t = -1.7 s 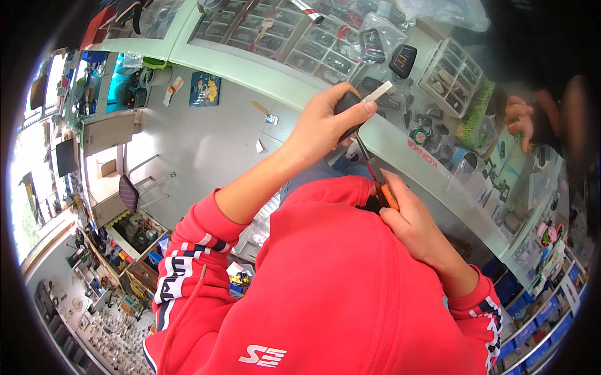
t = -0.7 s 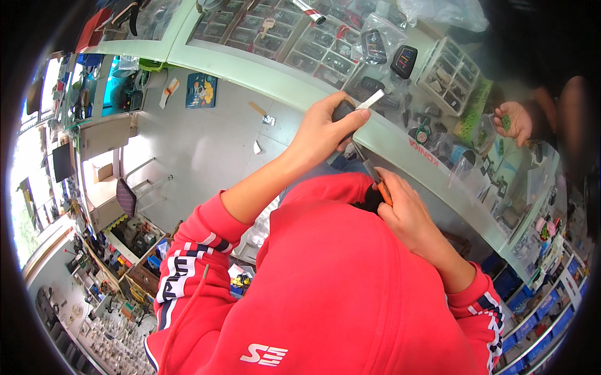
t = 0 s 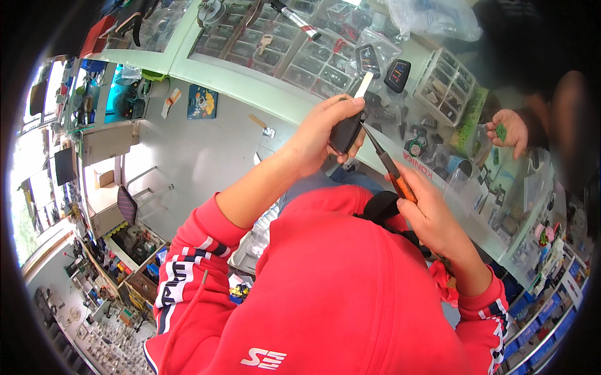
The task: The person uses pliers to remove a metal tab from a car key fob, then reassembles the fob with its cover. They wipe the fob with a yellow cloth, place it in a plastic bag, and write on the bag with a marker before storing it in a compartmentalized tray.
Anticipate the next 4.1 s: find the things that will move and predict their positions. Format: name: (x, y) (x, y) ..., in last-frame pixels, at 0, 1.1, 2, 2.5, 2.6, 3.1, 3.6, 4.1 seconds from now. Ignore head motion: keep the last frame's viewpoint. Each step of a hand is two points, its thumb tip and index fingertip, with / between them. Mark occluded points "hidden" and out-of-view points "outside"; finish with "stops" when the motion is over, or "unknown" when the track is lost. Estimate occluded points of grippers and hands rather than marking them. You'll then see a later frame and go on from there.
black flip car key fob: (347, 128) (355, 130) (342, 132) (344, 126) (345, 131) (331, 132) (329, 132) (340, 135)
orange-handled pliers: (391, 168) (392, 177) (368, 185) stops
left hand: (357, 98)/(359, 116) (378, 108)/(365, 121) (370, 128)/(354, 135) (356, 151)/(352, 135) (355, 156)/(350, 140) (333, 94)/(343, 131) (332, 89)/(340, 132) (342, 92)/(349, 138)
right hand: (405, 200)/(394, 163) (407, 205)/(392, 180) (374, 207)/(364, 179) (380, 203)/(365, 193) (377, 204)/(364, 188) (382, 215)/(367, 190) (381, 211)/(361, 202) (383, 212)/(364, 195)

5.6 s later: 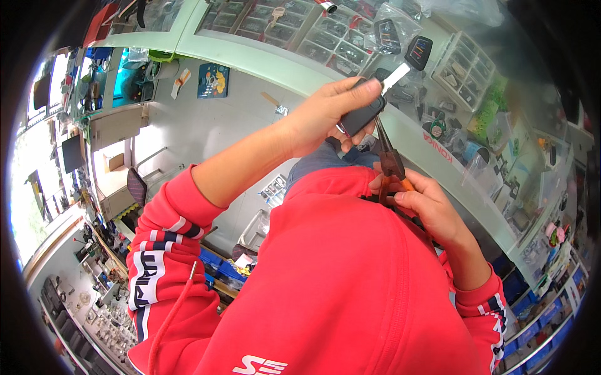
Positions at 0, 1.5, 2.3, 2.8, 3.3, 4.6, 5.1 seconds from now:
black flip car key fob: (362, 111) (360, 114) (353, 111) (348, 110) (340, 113) (365, 84) (395, 88)
orange-handled pliers: (392, 166) (386, 168) (378, 171) (371, 169) (370, 167) (480, 181) (481, 171)
black key fob battery cover: hidden hidden hidden hidden hidden (347, 91) (375, 96)
left hand: (371, 76)/(379, 109) (379, 96)/(372, 115) unknown
right hand: (399, 194)/(378, 178) (386, 207)/(374, 177) (380, 206)/(373, 183) (377, 203)/(372, 183) (379, 204)/(370, 181) (470, 199)/(483, 180) (475, 185)/(489, 168)

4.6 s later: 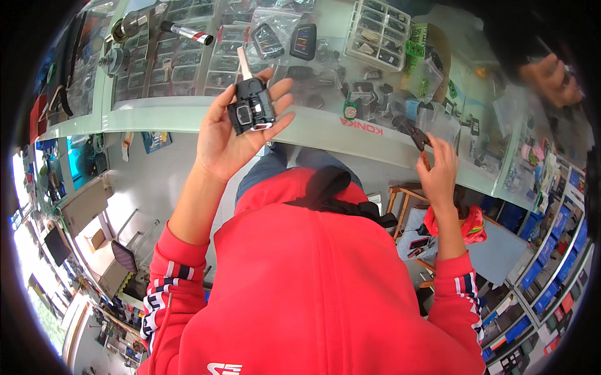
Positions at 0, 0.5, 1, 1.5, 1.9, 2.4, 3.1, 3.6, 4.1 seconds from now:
black flip car key fob: (255, 101) (278, 95) (286, 89) (248, 90) (231, 90) (225, 90) (238, 96) (254, 97) (260, 86)
black key fob battery cover: (240, 116) (262, 112) (264, 114) (227, 127) (216, 125) (211, 130) (224, 127) (236, 130) (243, 126)
left hand: (230, 86)/(269, 70) (247, 83)/(292, 63) (242, 82)/(307, 51) (196, 93)/(276, 37) (182, 99)/(247, 36) (181, 108)/(228, 47) (176, 68)/(248, 39) (194, 66)/(265, 38) (218, 77)/(261, 72)
right hand: (421, 160)/(428, 135) (423, 143)/(430, 121) (378, 125)/(386, 98) (359, 117)/(362, 95) (328, 114)/(329, 98) (248, 110)/(258, 98) (254, 125)/(269, 92) (267, 116)/(261, 110) (268, 110)/(268, 95)

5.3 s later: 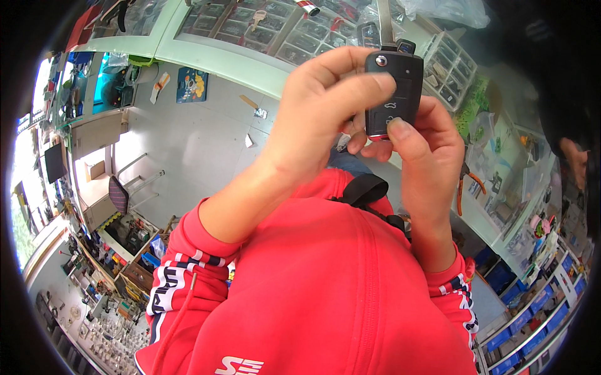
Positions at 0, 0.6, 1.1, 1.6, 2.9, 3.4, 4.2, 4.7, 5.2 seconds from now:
black flip car key fob: (393, 92) (410, 112) (408, 102) (413, 98) (412, 95) (435, 92) (409, 88) (405, 80) (407, 82)
black key fob battery cover: hidden hidden hidden hidden hidden (374, 79) (375, 92) (380, 93) (383, 96)
left hand: (388, 78)/(391, 73) (402, 87)/(402, 79) (401, 77)/(399, 70) (415, 97)/(407, 71) (412, 97)/(416, 81) (365, 14)/(415, 36) (353, 3)/(428, 43) (394, 34)/(421, 39) (340, 11)/(420, 42)
right hand: (395, 124)/(389, 105) (410, 128)/(393, 109) (408, 126)/(392, 112) (411, 128)/(400, 108) (407, 124)/(391, 100) (447, 111)/(425, 103) (448, 117)/(397, 111) (388, 118)/(420, 75) (418, 111)/(421, 77)

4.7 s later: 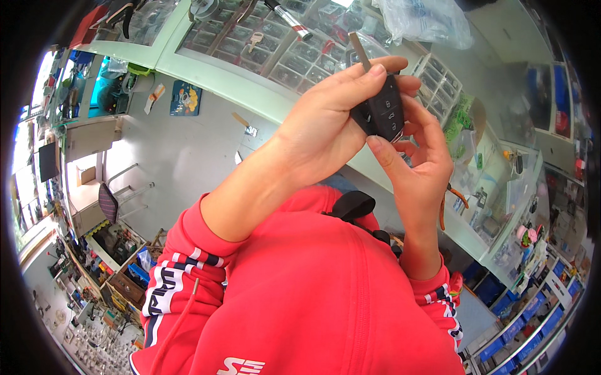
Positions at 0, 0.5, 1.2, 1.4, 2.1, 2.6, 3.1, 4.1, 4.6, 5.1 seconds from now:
black flip car key fob: (386, 105) (388, 106) (394, 119) (396, 121) (384, 105) (383, 99) (369, 99) (384, 105) (378, 107) (355, 114)
black key fob battery cover: (362, 117) (365, 119) (392, 126) (394, 130) (387, 116) (385, 115) (371, 109) (383, 112) (378, 118) (353, 123)
left hand: (377, 63)/(403, 66) (331, 41)/(402, 68) (387, 83)/(397, 79) (380, 82)/(399, 81) (363, 78)/(389, 71) (351, 63)/(391, 68) (381, 101)/(376, 71) (381, 117)/(384, 115) (377, 110)/(382, 113) (352, 110)/(360, 110)
right hand: (370, 140)/(401, 99) (396, 133)/(402, 101) (404, 134)/(379, 117) (422, 133)/(380, 122) (399, 124)/(408, 116) (403, 123)/(404, 114) (383, 117)/(386, 114) (388, 132)/(393, 124) (428, 197)/(432, 192) (447, 187)/(452, 182)

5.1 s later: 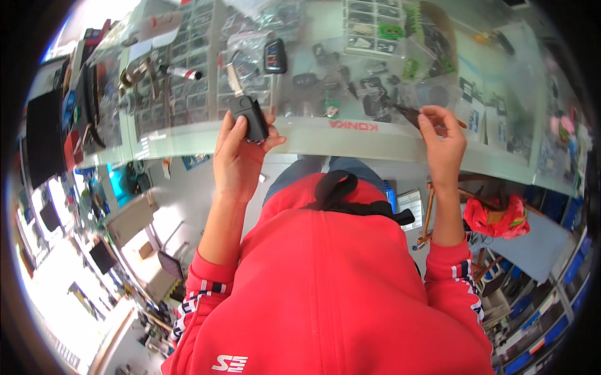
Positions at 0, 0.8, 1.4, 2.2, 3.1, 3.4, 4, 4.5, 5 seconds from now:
black flip car key fob: (249, 117) (263, 122) (257, 125) (266, 119) (264, 123) (267, 122) (266, 123) (271, 125) (273, 122)
black key fob battery cover: (253, 126) (268, 130) (262, 135) (284, 132) (301, 131) (300, 131) (278, 136) stops
left hand: (240, 118)/(254, 109) (253, 120)/(270, 111) (245, 125)/(263, 110) (250, 126)/(268, 102) (237, 130)/(267, 102) (238, 130)/(266, 98) (238, 136)/(265, 97) (247, 140)/(274, 100) (251, 136)/(278, 96)
right hand: (420, 118)/(423, 109) (342, 120)/(346, 100) (341, 116)/(348, 96) (293, 147)/(282, 110) (300, 152)/(305, 106) (304, 151)/(302, 108) (287, 156)/(276, 113) (289, 157)/(274, 118) (292, 147)/(271, 121)

